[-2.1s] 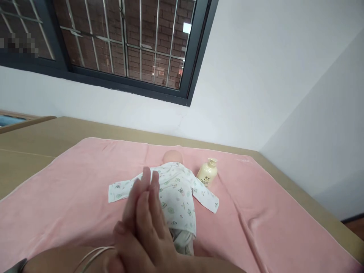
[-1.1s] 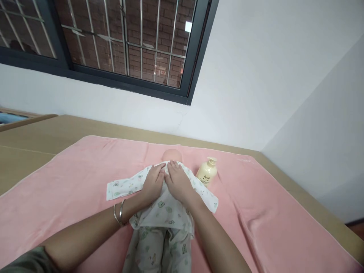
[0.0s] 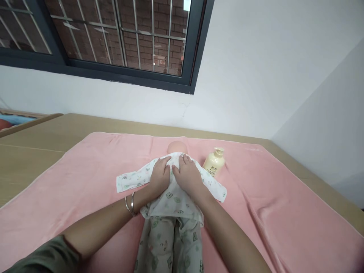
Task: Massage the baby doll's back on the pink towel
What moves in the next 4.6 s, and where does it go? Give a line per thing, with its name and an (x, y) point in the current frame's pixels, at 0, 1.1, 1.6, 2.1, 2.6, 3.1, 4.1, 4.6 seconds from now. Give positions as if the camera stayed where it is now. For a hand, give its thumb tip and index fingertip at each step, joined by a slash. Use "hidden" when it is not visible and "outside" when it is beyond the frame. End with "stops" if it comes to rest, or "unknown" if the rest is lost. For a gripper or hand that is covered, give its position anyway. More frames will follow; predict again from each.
left hand: (168, 165)/(172, 157) (172, 169)/(175, 160) (172, 165)/(172, 159) (173, 166)/(174, 164) (174, 174)/(175, 164) (173, 168)/(172, 160) stops
right hand: (174, 166)/(179, 157) (179, 162)/(183, 160) (178, 172)/(177, 171) (178, 171)/(178, 169) (181, 163)/(183, 164) (179, 167)/(178, 164) (179, 164)/(182, 158) (179, 167)/(179, 164)

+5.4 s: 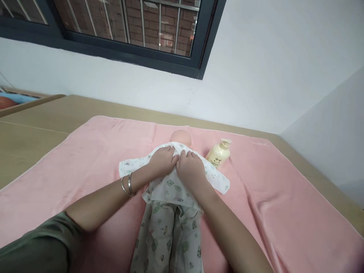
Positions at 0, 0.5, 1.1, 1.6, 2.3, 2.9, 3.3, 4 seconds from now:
left hand: (175, 155)/(174, 154) (176, 157)/(174, 152) (177, 162)/(176, 152) (174, 153)/(174, 147) (176, 160)/(176, 149) unknown
right hand: (181, 158)/(183, 153) (182, 154)/(185, 150) (183, 152)/(186, 149) (179, 153)/(183, 144) (181, 155)/(185, 146) (182, 155)/(186, 150) (183, 153)/(185, 148) (182, 154)/(181, 145)

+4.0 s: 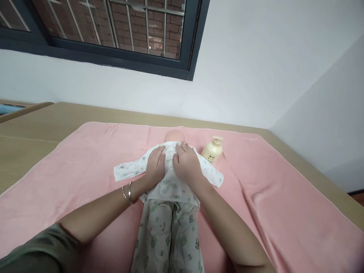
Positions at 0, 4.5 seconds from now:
left hand: (163, 152)/(167, 146) (175, 149)/(177, 143)
right hand: (176, 153)/(176, 144) (223, 153)/(211, 139)

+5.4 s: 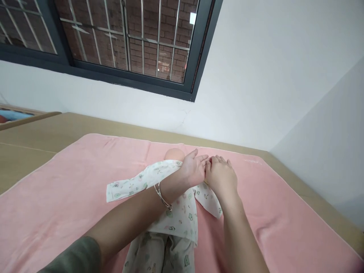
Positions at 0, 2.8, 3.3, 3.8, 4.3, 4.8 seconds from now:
left hand: (198, 149)/(208, 154) (163, 179)/(166, 160) (163, 175)/(166, 165) (163, 176)/(167, 166) (162, 177)/(168, 167) (168, 177)/(170, 167)

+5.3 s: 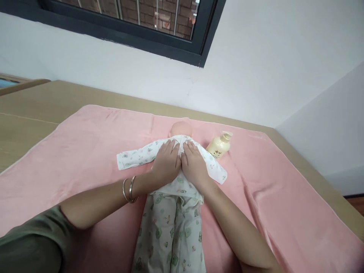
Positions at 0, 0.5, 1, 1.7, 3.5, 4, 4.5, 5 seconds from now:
left hand: (178, 156)/(180, 145) (174, 147)/(178, 141) (177, 149)/(178, 142) (177, 148)/(178, 139) unknown
right hand: (183, 153)/(183, 143) (184, 155)/(181, 146) (182, 154)/(182, 145) (181, 157)/(178, 149) (180, 153)/(180, 144) (183, 149)/(183, 139) (183, 151)/(184, 140) (185, 148)/(188, 138)

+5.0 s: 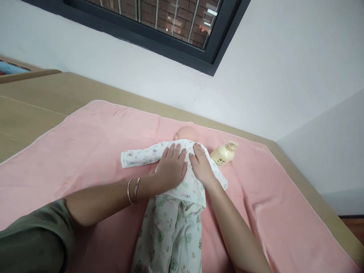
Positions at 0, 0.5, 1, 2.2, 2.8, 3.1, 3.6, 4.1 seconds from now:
left hand: (185, 161)/(185, 148) (183, 157)/(183, 146) (180, 150)/(182, 143) (179, 152)/(179, 143) (178, 152)/(180, 143) (178, 152)/(180, 144) (195, 145)/(205, 144) (213, 131)/(229, 137)
right hand: (190, 153)/(193, 143) (188, 154)/(189, 145) (187, 157)/(189, 149) (189, 154)/(191, 141) (185, 154)/(184, 144) (184, 155)/(184, 145) (223, 146)/(224, 133) (224, 142)/(224, 137)

